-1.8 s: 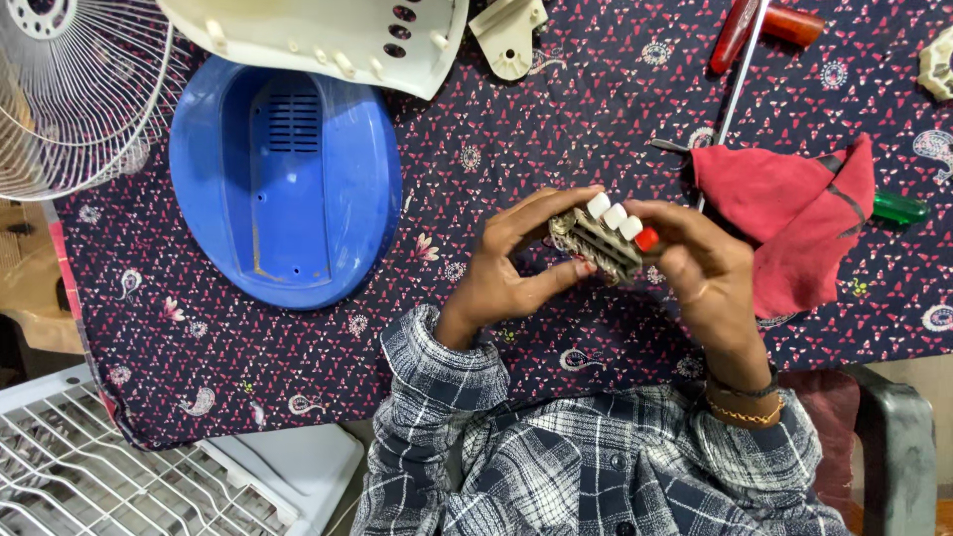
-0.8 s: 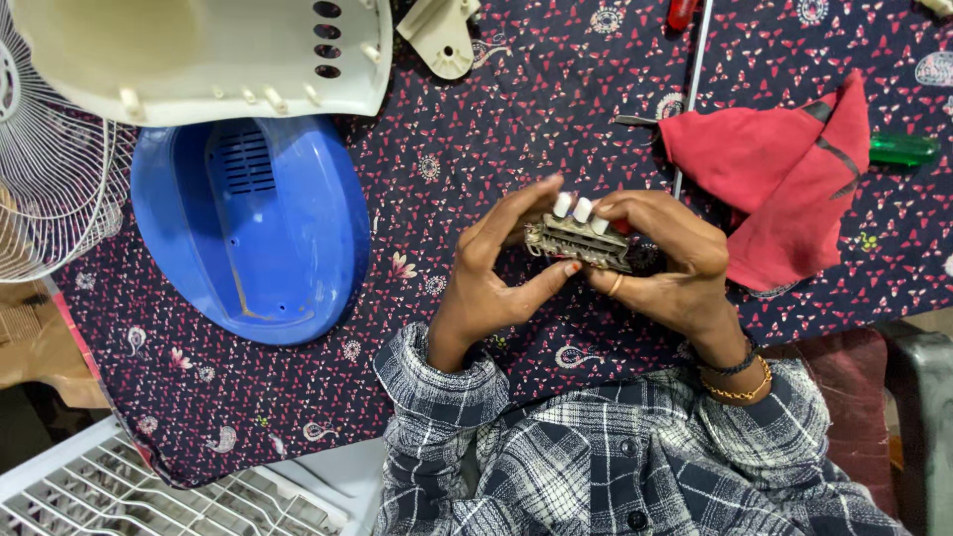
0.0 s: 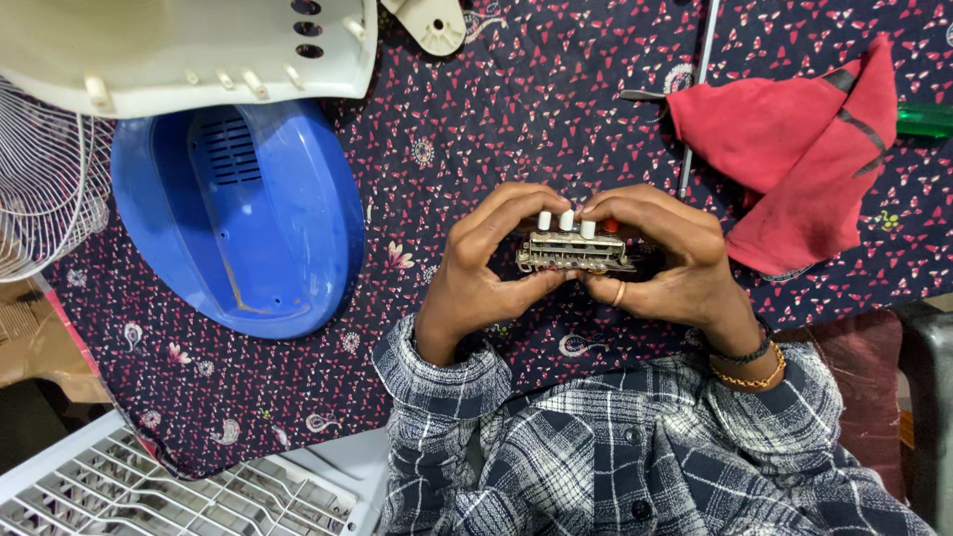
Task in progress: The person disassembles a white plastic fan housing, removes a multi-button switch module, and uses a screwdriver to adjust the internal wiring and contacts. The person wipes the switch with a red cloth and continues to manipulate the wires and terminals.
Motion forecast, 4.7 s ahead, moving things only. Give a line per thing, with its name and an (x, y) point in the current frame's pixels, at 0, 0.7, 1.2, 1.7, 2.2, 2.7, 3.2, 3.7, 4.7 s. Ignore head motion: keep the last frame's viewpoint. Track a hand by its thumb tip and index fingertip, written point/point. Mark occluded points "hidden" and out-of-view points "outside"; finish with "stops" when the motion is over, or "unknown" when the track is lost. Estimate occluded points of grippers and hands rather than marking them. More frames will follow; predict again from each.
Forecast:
push-button switch module with wires: (575, 249) (575, 265) (574, 266) (577, 253) (585, 254) (584, 250) (578, 233) (570, 229) (585, 224)
left hand: (567, 274)/(561, 203) (566, 291)/(563, 225) (568, 289)/(564, 223) (566, 279)/(562, 204) (564, 279)/(560, 202) (562, 276)/(562, 200) (563, 256)/(556, 192) stops
right hand: (587, 275)/(593, 213) (582, 290)/(592, 219) (584, 288)/(593, 221) (586, 277)/(597, 212) (583, 281)/(592, 211) (581, 277)/(588, 209) (583, 252)/(579, 192) (579, 244)/(579, 190) (580, 236)/(599, 172)

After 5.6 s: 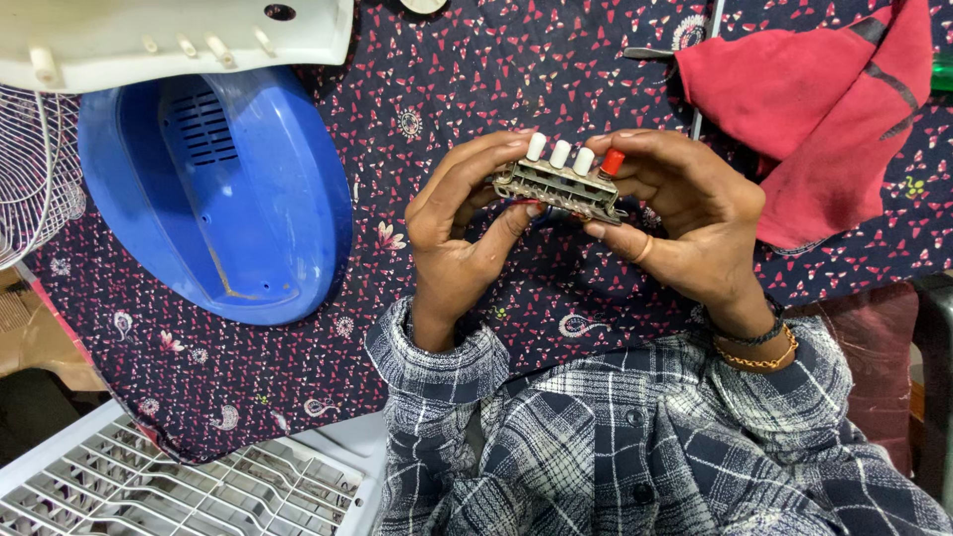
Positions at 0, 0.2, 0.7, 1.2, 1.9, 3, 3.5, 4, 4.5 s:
push-button switch module with wires: (563, 183) (563, 181) (602, 165) (605, 182) (599, 185) (588, 199) (598, 177) (595, 189) (596, 162)
left hand: (539, 201)/(523, 148) (538, 201)/(520, 142) (545, 196)/(553, 170) (547, 205)/(548, 182) (541, 209)/(542, 192) (534, 219)/(533, 204) (530, 206)/(532, 172) (562, 245)/(544, 154) (545, 186)/(526, 150)
right hand: (596, 228)/(618, 135) (600, 218)/(619, 133) (662, 146)/(622, 113) (674, 184)/(647, 119) (643, 188)/(641, 128) (626, 208)/(644, 98) (639, 193)/(671, 143) (632, 203)/(663, 155) (627, 200)/(672, 166)

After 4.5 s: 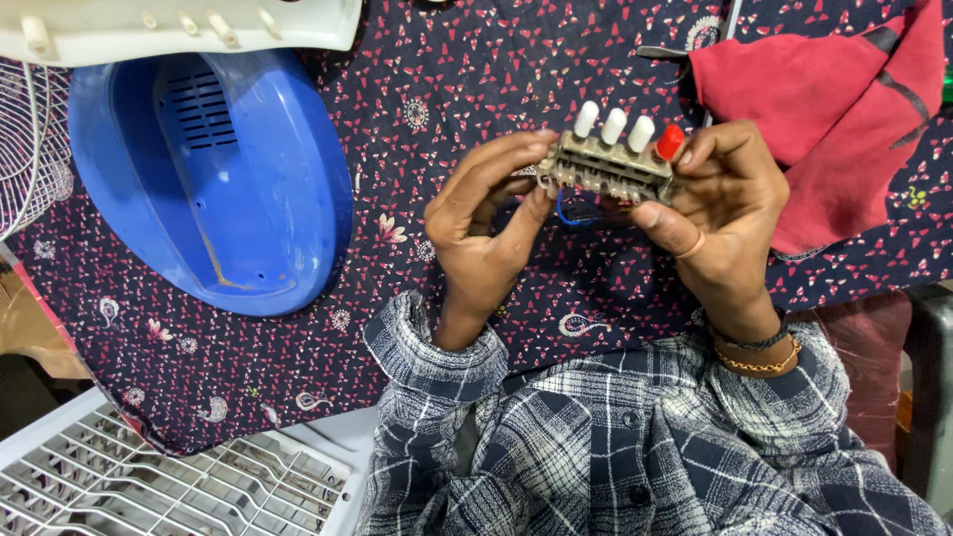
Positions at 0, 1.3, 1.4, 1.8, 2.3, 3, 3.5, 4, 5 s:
push-button switch module with wires: (614, 164) (596, 190) (589, 188) (522, 176) (511, 174) (496, 174) (502, 170) (514, 160) (552, 149)
left hand: (560, 186)/(543, 148) (575, 205)/(560, 161) (569, 205)/(553, 160) (528, 193)/(494, 160) (521, 190)/(488, 158) (514, 193)/(391, 133) (513, 188)/(473, 134) (481, 179)/(443, 126) (530, 179)/(502, 121)
right hand: (643, 203)/(690, 170) (585, 231)/(608, 143) (589, 233)/(601, 141) (562, 188)/(528, 125) (552, 200)/(515, 137) (547, 195)/(506, 135) (549, 196)/(509, 129) (547, 203)/(536, 82) (599, 167)/(619, 127)

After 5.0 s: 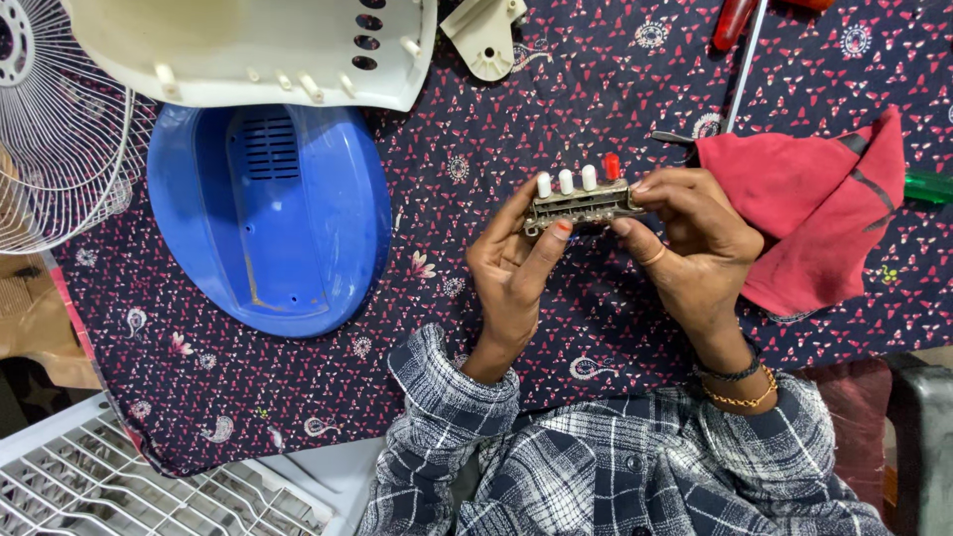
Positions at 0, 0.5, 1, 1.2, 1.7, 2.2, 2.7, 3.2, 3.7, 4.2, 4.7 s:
push-button switch module with wires: (581, 203) (595, 205) (620, 215) (624, 221) (622, 239) (619, 230) (547, 186) (491, 169) (596, 217) (578, 222) (572, 241)
long metal screwdriver shaft: (746, 63) (746, 63) (746, 63) (746, 63) (746, 63) (746, 63) (746, 63) (746, 63) (746, 63) (787, 66) (710, 278)
left hand: (559, 226)/(539, 175) (546, 227)/(547, 179) (563, 242)/(570, 194) (573, 256)/(573, 198) (601, 290)/(586, 177) (595, 283)/(580, 191) (515, 220)/(503, 193) (487, 200)/(465, 174) (618, 290)/(609, 261) (452, 184)/(433, 156) (470, 208)/(470, 175)
right hand: (621, 222)/(640, 191) (637, 224)/(665, 192) (665, 217)/(678, 191) (674, 216)/(682, 190) (644, 241)/(651, 175) (643, 241)/(665, 178) (618, 236)/(653, 185) (591, 254)/(601, 205) (754, 190)/(785, 164) (777, 57)/(761, 59) (720, 295)/(722, 262)

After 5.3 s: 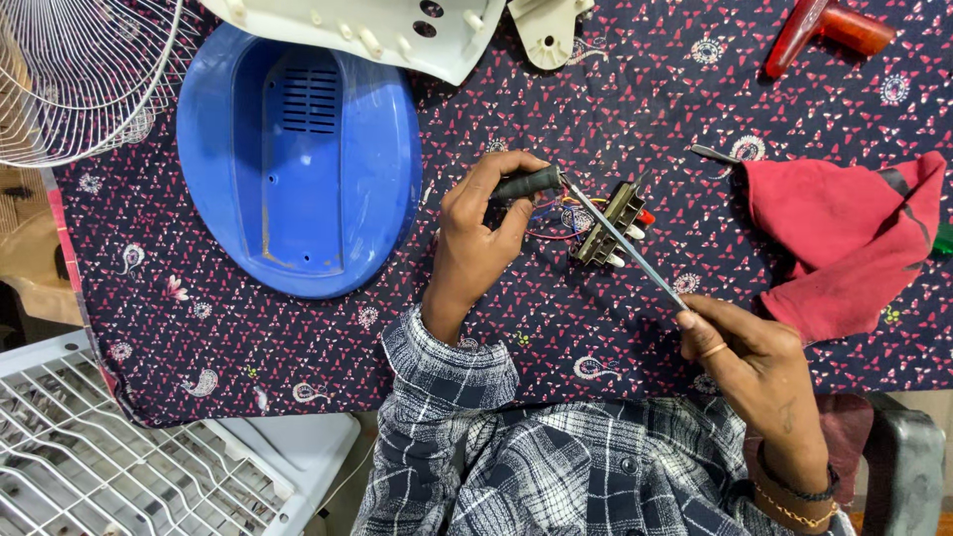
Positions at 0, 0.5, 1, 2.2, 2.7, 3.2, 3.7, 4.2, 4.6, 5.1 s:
push-button switch module with wires: (612, 226) (612, 224) (614, 236) (599, 238) (602, 237) (603, 239) (604, 235) (602, 234) (601, 233) (593, 235)
long metal screwdriver shaft: (697, 322) (711, 323) (694, 325) (715, 365) (678, 380) (717, 295) (679, 346) (655, 349) (654, 338) (594, 331)
left hand: (527, 197)/(532, 162) (537, 220)/(558, 174) (586, 214)/(595, 241) (522, 182)/(569, 223) (531, 177)/(561, 219) (522, 173)/(561, 215) (523, 189)/(558, 209) (533, 195)/(540, 217) (507, 184)/(535, 214) (484, 178)/(524, 206)
right hand: (688, 323)/(681, 299) (699, 339)/(701, 312) (683, 341)/(688, 310) (675, 337)/(667, 317) (664, 371)/(629, 339) (720, 315)/(714, 281) (673, 364)/(668, 326) (652, 364)/(643, 328) (650, 352)/(638, 317) (586, 333)/(578, 310)

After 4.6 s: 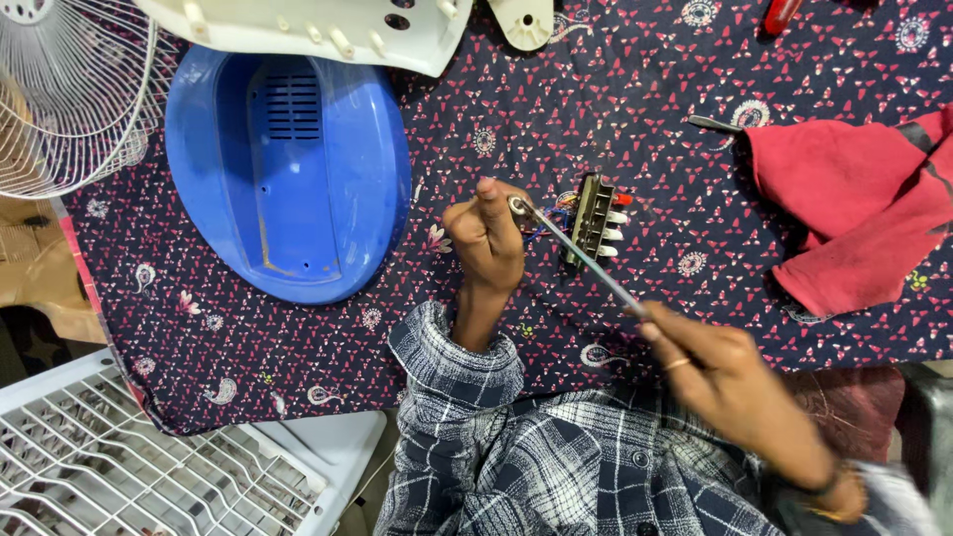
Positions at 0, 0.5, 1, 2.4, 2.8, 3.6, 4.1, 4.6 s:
push-button switch module with wires: (593, 220) (585, 223) (587, 223) (563, 235) (554, 219) (570, 231) stops
long metal screwdriver shaft: (655, 325) (594, 320) (579, 321) (695, 208) stops
left hand: (490, 178)/(524, 205) (465, 174)/(513, 197) (462, 171)/(513, 195) (522, 216)/(533, 259) (563, 219)/(544, 250) (579, 233)/(557, 257) (573, 221)/(561, 247) (562, 219)/(553, 250)
right hand: (653, 338)/(639, 302) (587, 322)/(577, 298) (571, 328)/(558, 316) (673, 245)/(689, 224) (562, 297)/(572, 284) (578, 294)/(570, 293) (576, 275)/(577, 262) (576, 258)/(570, 250)

